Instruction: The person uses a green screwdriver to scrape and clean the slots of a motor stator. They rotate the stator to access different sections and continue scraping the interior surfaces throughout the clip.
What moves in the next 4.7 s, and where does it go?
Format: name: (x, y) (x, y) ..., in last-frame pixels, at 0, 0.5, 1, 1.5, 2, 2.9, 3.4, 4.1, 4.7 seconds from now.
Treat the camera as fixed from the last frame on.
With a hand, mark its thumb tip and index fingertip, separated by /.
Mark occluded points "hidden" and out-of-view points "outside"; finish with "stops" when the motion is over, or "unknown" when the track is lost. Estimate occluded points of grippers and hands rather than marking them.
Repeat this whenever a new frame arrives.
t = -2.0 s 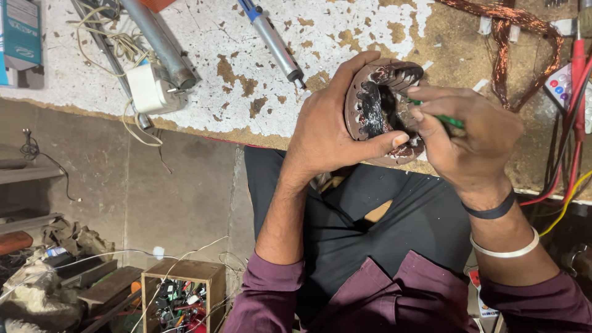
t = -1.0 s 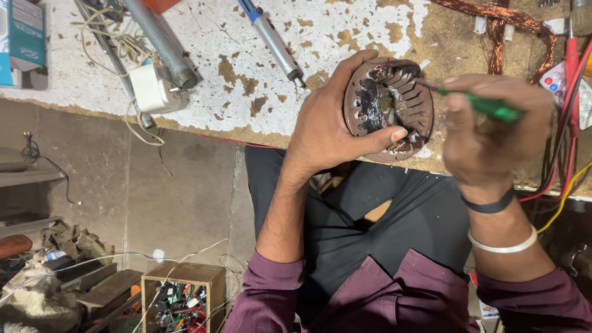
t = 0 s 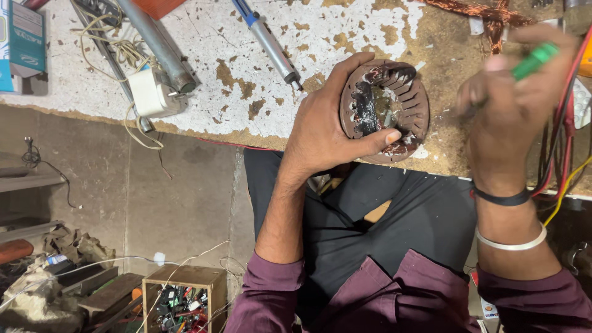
green screwdriver: (514, 74) (450, 80) (449, 86) (446, 80) (440, 80) (423, 85) (441, 87) (425, 83) (428, 83)
left hand: (396, 139)/(369, 54) (395, 141)/(369, 56) (396, 142)/(370, 55) (389, 139)/(377, 71) (391, 137)/(376, 61) (388, 138)/(370, 67) (388, 138)/(372, 68) (386, 138)/(373, 70) (390, 138)/(376, 64)
right hand: (486, 58)/(508, 42) (416, 84)/(420, 71) (417, 85)/(420, 72) (413, 84)/(412, 69) (418, 81)/(416, 66) (411, 85)/(419, 69) (413, 78)/(410, 65) (412, 78)/(415, 67) (416, 72)/(420, 62)

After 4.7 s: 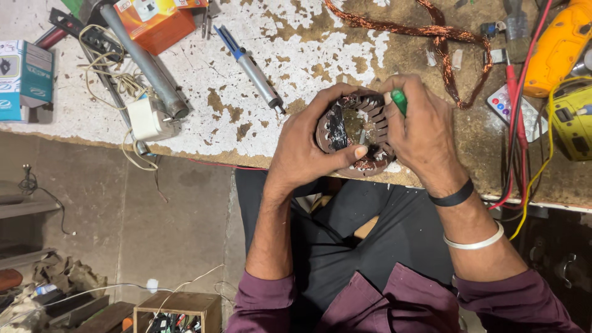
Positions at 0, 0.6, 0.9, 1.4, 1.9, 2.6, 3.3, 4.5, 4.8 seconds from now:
green screwdriver: (400, 103) (407, 102) (451, 92) (423, 110) (419, 116) (411, 126) (412, 141) (416, 117) (414, 117)
right hand: (388, 94)/(391, 85) (393, 90)/(395, 85) (420, 75)/(420, 69) (430, 94)/(413, 102) (407, 106)/(400, 110) (399, 118)/(395, 114) (395, 128)/(394, 114) (418, 112)/(398, 116) (407, 111)/(391, 117)

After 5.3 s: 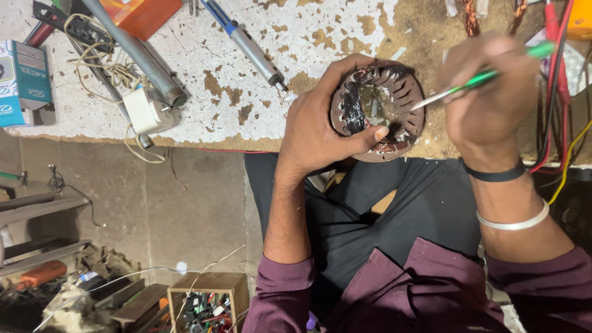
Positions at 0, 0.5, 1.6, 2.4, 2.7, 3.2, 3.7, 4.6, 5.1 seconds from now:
green screwdriver: (479, 80) (417, 92) (545, 60) (492, 67) (590, 42) (495, 78) (426, 102) (429, 93) (425, 38)
right hand: (508, 49)/(467, 68) (375, 105)/(384, 87) (507, 32)/(506, 52) (463, 63)/(463, 89) (579, 34)/(532, 58) (482, 63)/(458, 64) (404, 99)/(409, 86) (402, 87)/(397, 82) (387, 51)/(384, 47)

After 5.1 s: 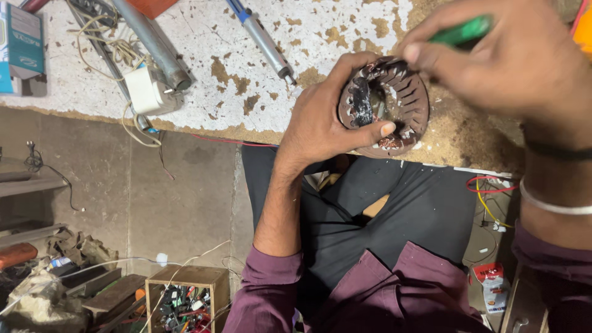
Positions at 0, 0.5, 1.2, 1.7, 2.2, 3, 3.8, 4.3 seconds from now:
round motor stator: (384, 105) (391, 93) (350, 141) (391, 117) (387, 119) (391, 119) (391, 109) (391, 111)
green screwdriver: (446, 39) (447, 9) (364, 80) (434, 109) (424, 106) (422, 80) (507, 43) (484, 83)
left hand: (390, 130)/(374, 59) (396, 121)/(377, 48) (359, 161)/(335, 97) (402, 142)/(382, 64) (399, 144)/(381, 71) (398, 144)/(384, 70) (404, 122)/(375, 65) (401, 119)/(376, 69)
right hand: (407, 49)/(403, 45) (421, 25)/(414, 34) (345, 90)/(353, 90) (409, 108)/(405, 95) (399, 105)/(393, 96) (400, 121)/(415, 55) (493, 34)/(467, 45) (473, 75)/(469, 79)

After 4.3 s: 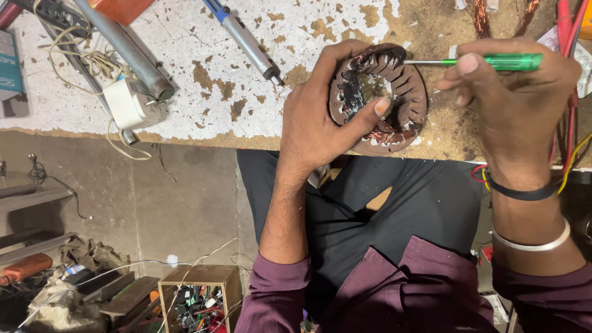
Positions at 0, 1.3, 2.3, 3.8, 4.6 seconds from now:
green screwdriver: (475, 62) (453, 82) (452, 49) (443, 73) (422, 79)
right hand: (462, 54)/(460, 59) (434, 72)/(437, 61) (452, 40)/(438, 38) (433, 80)/(434, 75) (419, 85)/(433, 70)

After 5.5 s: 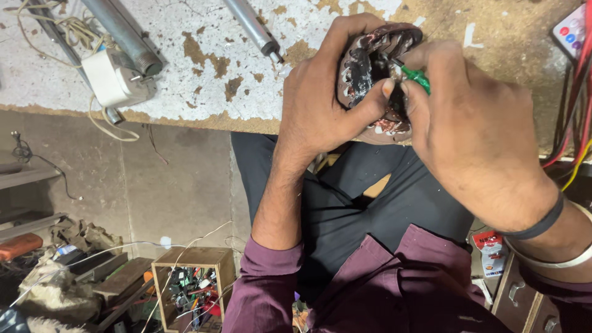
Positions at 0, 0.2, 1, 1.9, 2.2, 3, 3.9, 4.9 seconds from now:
round motor stator: (385, 81) (385, 84) (384, 83) (383, 78) (385, 77) (384, 65) (376, 76) (375, 62)
green screwdriver: (415, 75) (438, 65) (434, 72) (441, 57) (483, 47) (442, 84) (401, 76) (381, 90)
left hand: (393, 90)/(370, 33) (394, 90)/(369, 32) (394, 89)/(369, 30) (388, 77)/(369, 21) (387, 78)/(369, 20) (381, 66)/(365, 22) (386, 22)/(367, 21) (364, 14)/(356, 19)
right hand: (410, 87)/(422, 63) (410, 71)/(422, 49) (386, 82)/(390, 64) (399, 60)/(408, 50) (423, 58)/(433, 28) (363, 120)/(424, 62) (340, 115)/(384, 60) (338, 104)/(377, 88)

